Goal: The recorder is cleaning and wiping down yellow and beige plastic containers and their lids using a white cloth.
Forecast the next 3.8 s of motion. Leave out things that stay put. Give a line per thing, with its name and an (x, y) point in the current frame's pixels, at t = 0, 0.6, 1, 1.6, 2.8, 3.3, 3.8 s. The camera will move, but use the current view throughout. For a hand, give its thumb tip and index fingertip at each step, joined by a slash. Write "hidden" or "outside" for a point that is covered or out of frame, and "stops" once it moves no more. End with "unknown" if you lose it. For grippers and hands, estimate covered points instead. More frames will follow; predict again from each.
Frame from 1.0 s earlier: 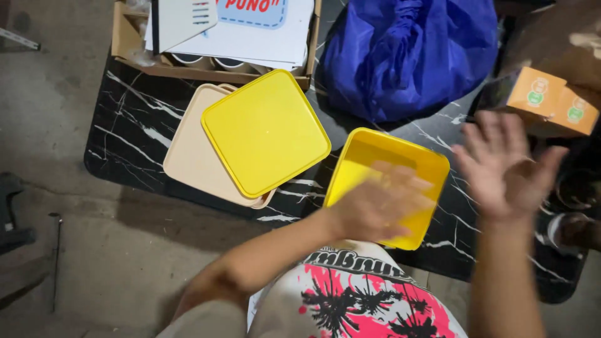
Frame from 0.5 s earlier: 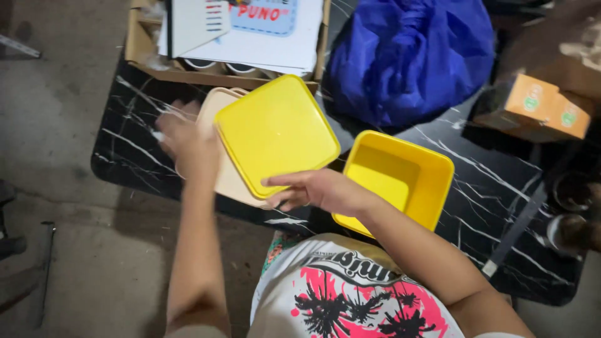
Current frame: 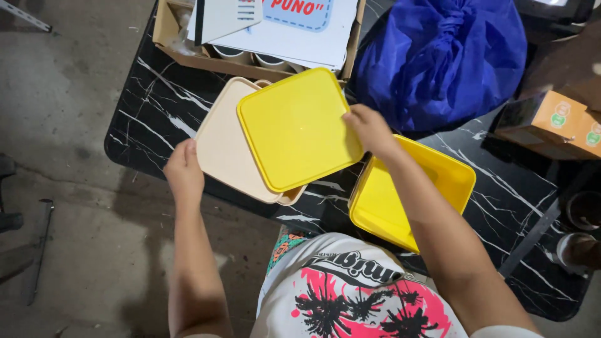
yellow square lid: (300, 129) (448, 145) (523, 186) (533, 215) (437, 169) (318, 138) hidden
beige square lid: (233, 146) (294, 84) (390, 86) (410, 185) (374, 154) (374, 154) hidden
beige plastic container: (289, 195) (289, 195) (289, 195) (289, 195) (241, 147) (79, 155) (157, 110)
left hand: (191, 144)/(191, 141) (225, 103)/(236, 101) (327, 146)/(322, 144) (361, 228)/(374, 226) (237, 176)/(236, 175) (140, 210)/(132, 202) (201, 188)/(187, 177)
right hand: (347, 117)/(347, 116) (518, 159)/(501, 152) (587, 224)/(571, 212) (590, 253)/(574, 242) (473, 181)/(466, 175) (355, 141)/(351, 138) (295, 121)/(287, 115)

